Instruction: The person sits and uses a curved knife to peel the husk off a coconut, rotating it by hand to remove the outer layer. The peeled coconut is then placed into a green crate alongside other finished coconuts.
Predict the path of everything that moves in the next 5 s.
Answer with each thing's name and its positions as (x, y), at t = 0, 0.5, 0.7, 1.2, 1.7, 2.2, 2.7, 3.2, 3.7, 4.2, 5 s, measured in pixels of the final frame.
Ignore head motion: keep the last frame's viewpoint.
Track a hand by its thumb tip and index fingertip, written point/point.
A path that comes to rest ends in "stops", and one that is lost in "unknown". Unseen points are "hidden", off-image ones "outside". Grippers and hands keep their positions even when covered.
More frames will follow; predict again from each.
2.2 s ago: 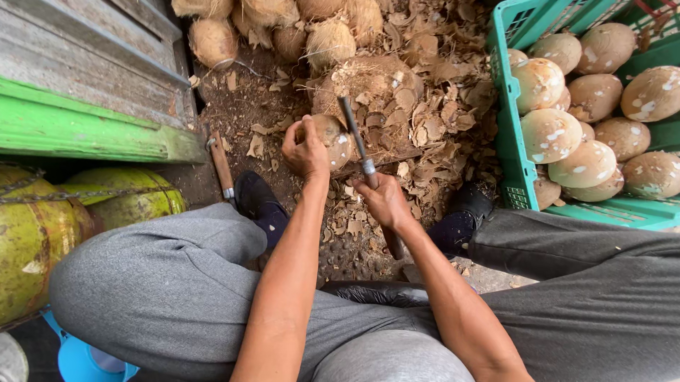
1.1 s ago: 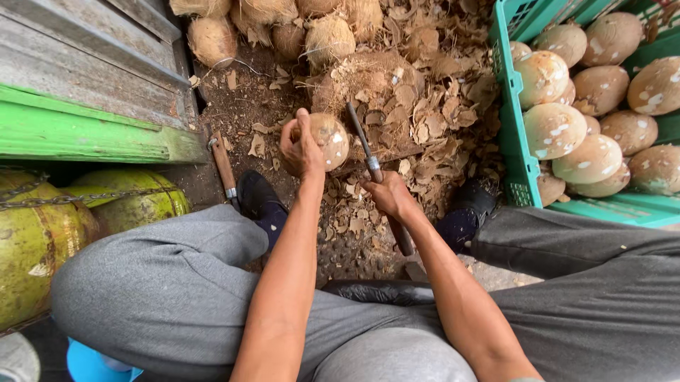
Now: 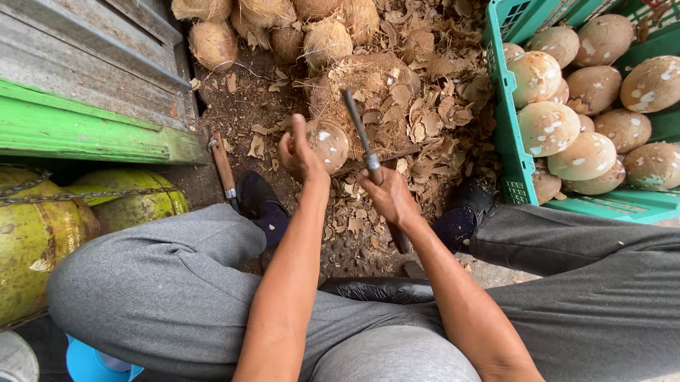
cleaver knife with dark wooden handle: (371, 162) (374, 158) (370, 172) (364, 171) (371, 164) (380, 158) (380, 167) (384, 158) (390, 143) (389, 153) (384, 154)
left hand: (299, 119)/(291, 134) (311, 120)/(303, 127) (313, 119)/(301, 124) (305, 120)/(302, 130) (296, 124)/(299, 144) (299, 125)/(301, 146) (305, 117)/(275, 135) (306, 107)/(308, 119) (311, 115)/(311, 122) (311, 108)/(315, 120) (307, 110)/(289, 126)
right hand: (361, 178)/(369, 191) (362, 168)/(374, 186) (359, 182)/(374, 195) (352, 191)/(361, 200) (361, 179)/(368, 194) (366, 171)/(377, 188) (366, 178)/(373, 187) (375, 175)/(380, 184) (371, 165)/(377, 182) (367, 156)/(374, 178) (372, 167)/(380, 180)

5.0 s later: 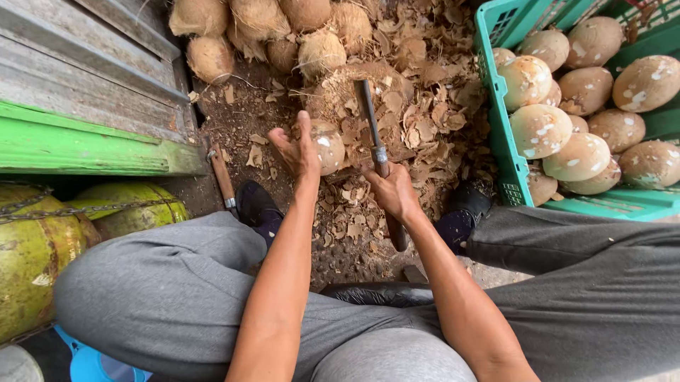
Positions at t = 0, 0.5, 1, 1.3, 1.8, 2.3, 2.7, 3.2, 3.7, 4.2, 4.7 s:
pale brown coconut with white spots: (321, 146) (297, 147) (334, 143) (326, 147) (330, 142) stops
cleaver knife with dark wooden handle: (379, 156) (371, 169) (408, 147) (389, 157) (391, 147) (386, 160) (368, 158) (374, 157) (384, 150) (379, 159) (383, 149)
left hand: (304, 116)/(286, 131) (287, 130)/(277, 140) (342, 129)/(314, 114) (304, 116)/(310, 124) (311, 113)/(323, 132) (315, 109)/(322, 128) (317, 113)/(328, 124) (321, 114)/(324, 133) (326, 120)/(328, 130) (318, 111)/(325, 128) (318, 115)/(325, 129)
right hand: (367, 169)/(376, 182) (366, 190)/(377, 196) (389, 161)/(401, 170) (377, 168)/(385, 178) (374, 166)/(379, 178) (373, 162)/(375, 174) (363, 165)/(368, 180) (365, 165)/(372, 181) (373, 169)/(381, 185) (368, 169)/(378, 187) (368, 163)/(377, 179)

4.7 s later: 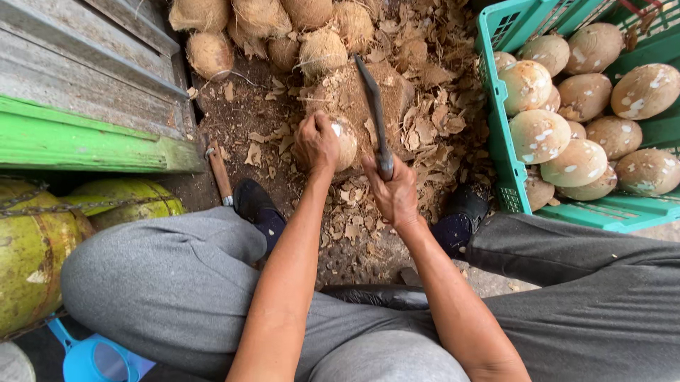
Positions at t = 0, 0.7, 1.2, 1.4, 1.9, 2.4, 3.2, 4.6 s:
cleaver knife with dark wooden handle: (382, 152) (378, 165) (379, 168) (397, 156) (384, 156) (375, 173) (380, 159) (394, 150)
left hand: (317, 116)/(323, 131) (316, 117)/(319, 126) (317, 114)/(322, 124) (317, 116)/(323, 126) (317, 110)/(319, 121) (345, 117)/(313, 104) (318, 112)/(315, 122) (321, 112)/(321, 126)
right hand: (368, 165)/(376, 182) (369, 180)/(374, 193) (366, 176)/(372, 192) (374, 162)/(378, 183) (369, 165)/(379, 181) (359, 181)/(372, 194) (371, 171)/(377, 178) (377, 163)/(381, 179)

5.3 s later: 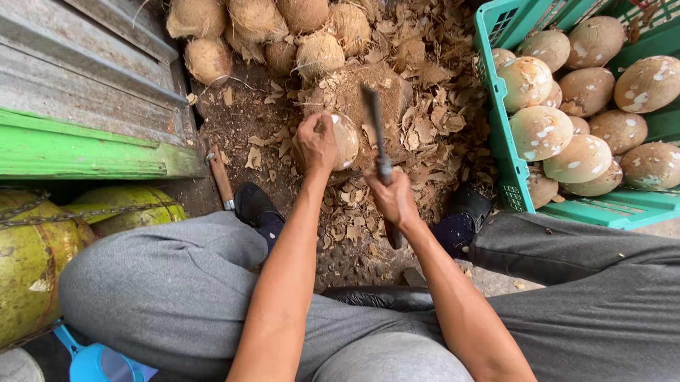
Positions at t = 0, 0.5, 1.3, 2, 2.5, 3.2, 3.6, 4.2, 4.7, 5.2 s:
pale brown coconut with white spots: (334, 141) (332, 141) (328, 138) (324, 141) (328, 141) (330, 144) (325, 145) (319, 145) (327, 144) (325, 141)
cleaver knife with dark wooden handle: (384, 166) (373, 165) (370, 170) (383, 165) (381, 170) (371, 174) (379, 170) (377, 168) (372, 171) (379, 167)
left hand: (324, 113)/(325, 121) (322, 106)/(324, 110) (317, 114)/(318, 120) (336, 135)/(312, 122) (311, 114)/(318, 123) (312, 119)/(320, 127) (351, 129)/(307, 114) (319, 121)/(300, 117) (328, 116)/(317, 121) (323, 115)/(316, 119)
right hand: (366, 168)/(376, 188) (360, 173)/(372, 191) (358, 182)/(363, 194) (371, 177)/(378, 189) (371, 176)/(375, 189) (365, 178)/(377, 194) (365, 180)/(371, 190) (365, 177)/(373, 190) (362, 176)/(367, 188) (368, 178)/(374, 190)

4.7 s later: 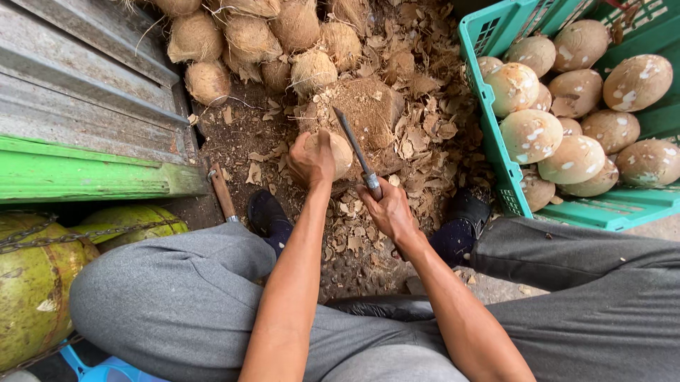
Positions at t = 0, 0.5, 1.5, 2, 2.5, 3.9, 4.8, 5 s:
cleaver knife with dark wooden handle: (371, 181) (379, 177) (370, 169) (380, 162) (375, 173) (386, 167) (378, 176) (377, 174)
left hand: (325, 131)/(315, 136) (320, 130)/(314, 133) (323, 129)/(317, 132) (315, 131)/(313, 143) (311, 128)/(311, 137) (314, 131)/(311, 138) (318, 134)/(314, 144) (331, 133)/(318, 134)
right hand: (361, 188)/(367, 199) (368, 189)/(375, 200) (358, 172)/(365, 191) (367, 174)/(378, 190) (360, 175)/(374, 192) (369, 177)/(376, 193) (367, 186)/(374, 193) (366, 187)/(373, 194)

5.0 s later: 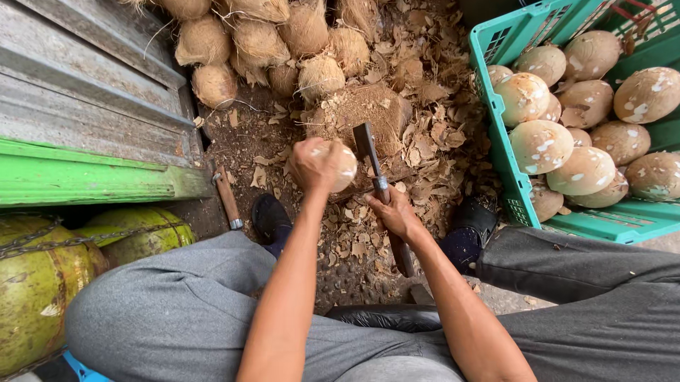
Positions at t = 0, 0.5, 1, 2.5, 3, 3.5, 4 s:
left hand: (335, 142)/(322, 143) (312, 136)/(313, 145) (317, 133)/(317, 143) (315, 151)/(315, 155) (316, 141)/(316, 158) (338, 147)/(327, 151) (318, 139)/(322, 153)

